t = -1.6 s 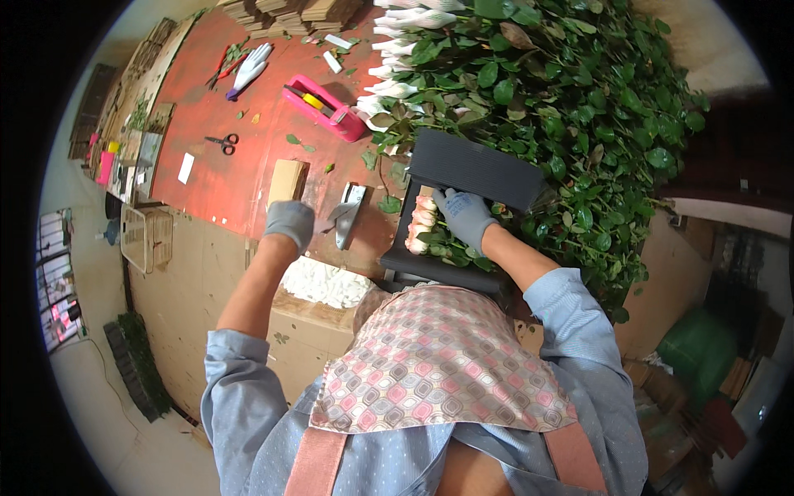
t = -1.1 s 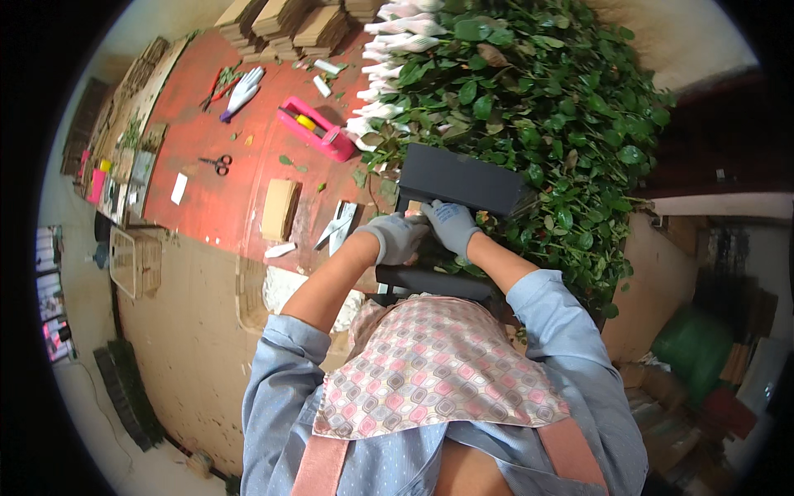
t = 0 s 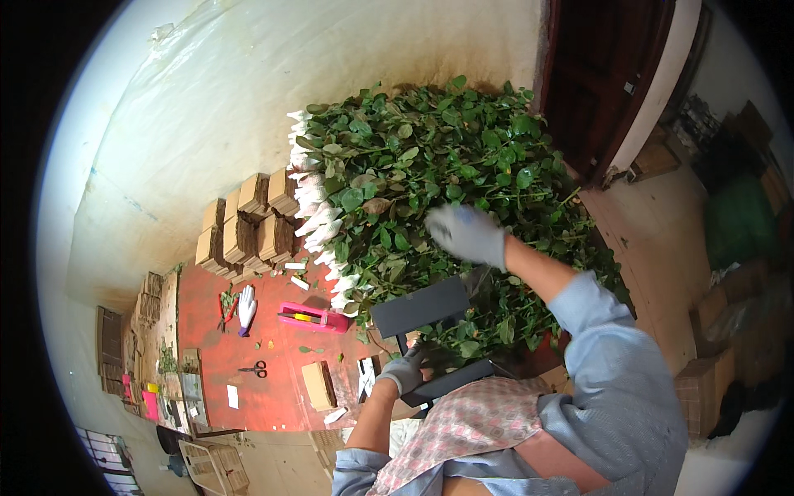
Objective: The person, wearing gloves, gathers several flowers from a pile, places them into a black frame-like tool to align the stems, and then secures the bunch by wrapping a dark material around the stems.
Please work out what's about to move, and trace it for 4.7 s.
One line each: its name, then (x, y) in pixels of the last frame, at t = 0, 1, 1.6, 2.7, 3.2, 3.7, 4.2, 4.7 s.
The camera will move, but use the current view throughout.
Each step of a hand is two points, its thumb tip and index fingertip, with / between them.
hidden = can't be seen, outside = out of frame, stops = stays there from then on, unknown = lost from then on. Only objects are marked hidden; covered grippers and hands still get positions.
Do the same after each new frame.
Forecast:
pink rose with leafy stem: hidden (409, 108) (436, 151) (482, 311) (488, 322) (477, 322) (476, 314) (475, 312)
white foam net sleeve: hidden (271, 131) (351, 175) (413, 339) (409, 337) (404, 335) (401, 335) (382, 364)
left hand: (430, 372)/(428, 351) (431, 369)/(425, 347) (433, 370)/(431, 347) (435, 370)/(431, 348) (433, 370)/(430, 350) (416, 358)/(415, 339) (389, 346)/(385, 346) (433, 366)/(430, 348)
right hand: (437, 230)/(437, 227) (446, 115)/(433, 99) (460, 142)/(453, 133) (518, 307)/(502, 298) (445, 346)/(436, 339) (427, 335)/(420, 325) stops

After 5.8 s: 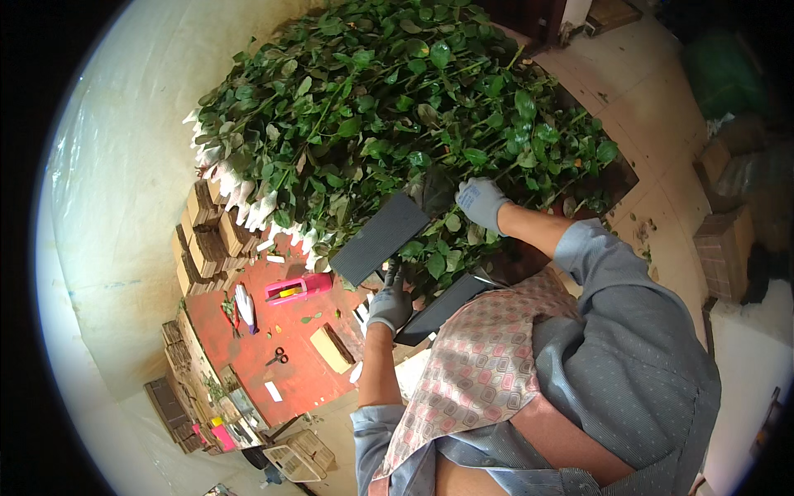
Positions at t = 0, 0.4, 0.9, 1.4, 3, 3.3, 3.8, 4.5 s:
pink rose with leafy stem: (457, 219) (453, 211) (440, 230) (440, 230) hidden hidden hidden hidden
black wrapping sheet: hidden hidden hidden hidden (436, 280) (445, 374) (435, 471) (298, 354)
left hand: (405, 294)/(403, 266) (406, 288)/(403, 261) (377, 334)/(379, 324) (399, 357)/(397, 349) (579, 406)/(579, 403) (550, 416)/(533, 413) (450, 491)/(439, 488) (341, 389)/(340, 382)
right hand: (473, 204)/(469, 198) (475, 201)/(467, 193) (437, 316)/(430, 298) (444, 295)/(437, 284) (448, 276)/(437, 265) (472, 383)/(468, 378) (472, 490)/(444, 484) (422, 331)/(385, 302)

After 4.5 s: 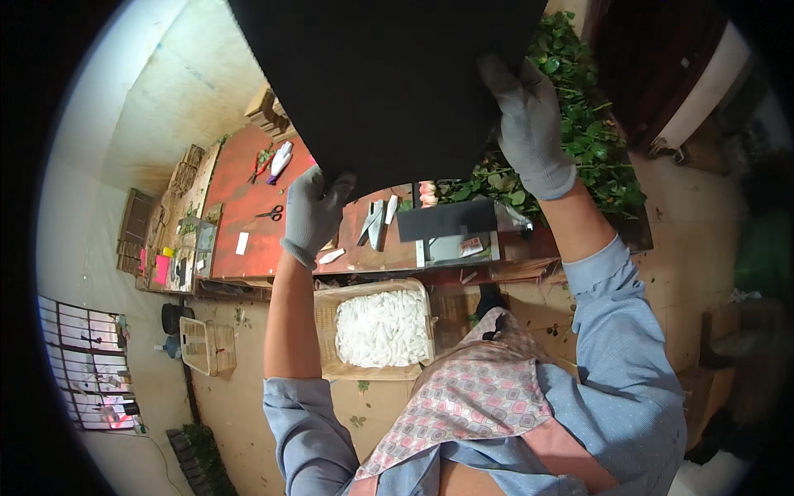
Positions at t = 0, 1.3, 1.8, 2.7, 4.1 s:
black wrapping sheet: (385, 81) (472, 106) (469, 161) (477, 146) (443, 166)
left hand: (350, 178)/(351, 177) (428, 225)/(425, 228) (435, 219)/(431, 225) (438, 220)/(430, 225) (449, 159)/(443, 165)
right hand: (490, 70)/(475, 64) (493, 164)/(494, 167) (485, 162)/(494, 159) (440, 195)/(441, 185) (433, 196)/(434, 190)

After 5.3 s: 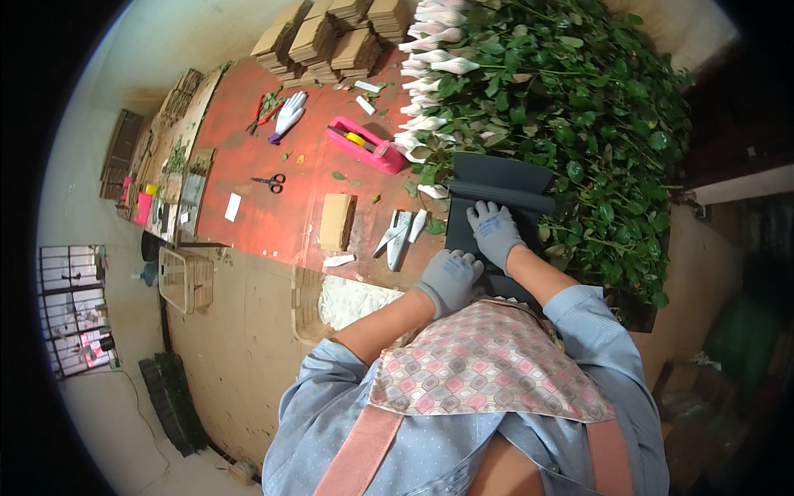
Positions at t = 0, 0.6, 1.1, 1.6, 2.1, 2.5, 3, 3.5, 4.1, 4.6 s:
white foam net sleeve: (418, 224) (418, 224) (418, 201) (412, 193) hidden hidden hidden hidden hidden hidden
brown cardboard piece: (335, 221) (335, 221) (335, 221) (335, 221) (335, 221) (335, 221) (335, 219) (310, 221) (463, 230) (477, 232)
left hand: (478, 284)/(473, 272) (415, 225)/(413, 221) (419, 224)/(416, 220) (422, 198)/(416, 196) (355, 275)/(354, 267) (328, 302)/(316, 296) (351, 231)/(316, 214) (318, 226)/(280, 219) (456, 239)/(460, 240) (461, 234)/(463, 231)
right hand: (481, 231)/(474, 211) (480, 233)/(473, 210) (483, 230)/(475, 210) (481, 232)/(475, 209) (483, 233)/(476, 210) (485, 233)/(478, 210) (484, 233)/(477, 210) (483, 233)/(473, 213) (485, 240)/(476, 219) (483, 224)/(488, 232)

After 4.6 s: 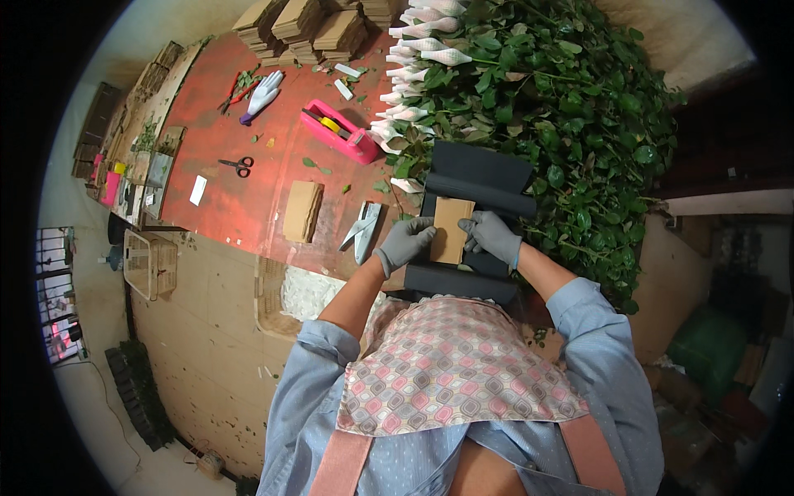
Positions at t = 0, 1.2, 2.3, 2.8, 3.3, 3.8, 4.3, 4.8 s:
leafy rose with white sleeve: hidden hidden (524, 83) (524, 83) (524, 83) (549, 80) (588, 97) (581, 92)
left hand: (434, 230)/(436, 227) (440, 278)/(436, 258) (435, 289)/(439, 266) (435, 278)/(443, 265) (425, 272)/(429, 259) stops
right hand: (457, 221)/(462, 230) (456, 223)/(462, 239) (445, 235)/(442, 205) (443, 238)/(439, 210) (547, 89)/(548, 69) (555, 88)/(554, 77) (587, 103)/(588, 100) (546, 92)/(551, 83)

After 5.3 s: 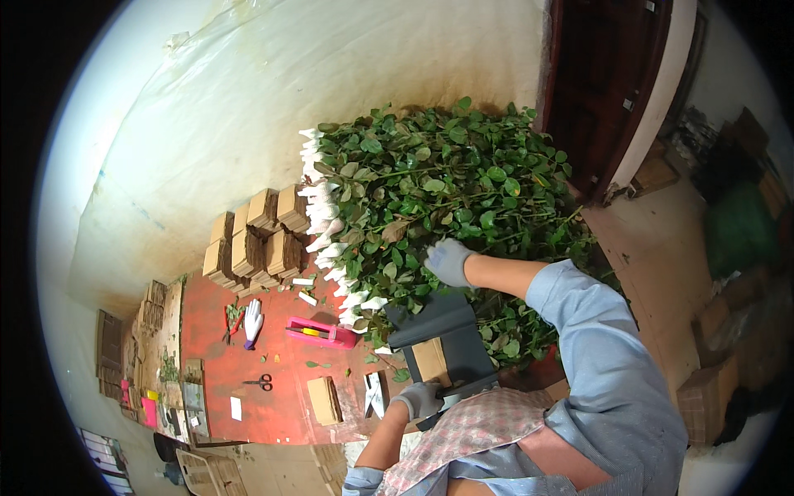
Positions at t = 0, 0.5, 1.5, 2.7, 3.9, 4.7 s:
pink rose with leafy stem: hidden (420, 177) (500, 349) (495, 369) stops
white foam net sleeve: hidden (316, 190) (425, 366) (425, 388) hidden hidden
left hand: (441, 401)/(440, 393) (438, 402)/(437, 394) (443, 402)/(446, 392) (421, 390)/(422, 387) (396, 423)/(386, 409) (446, 404)/(444, 390)
right hand: (442, 267)/(439, 263) (420, 188)/(418, 178) (513, 348)/(508, 344) (444, 386)/(446, 381) (447, 385)/(444, 384) (395, 183)/(391, 178)

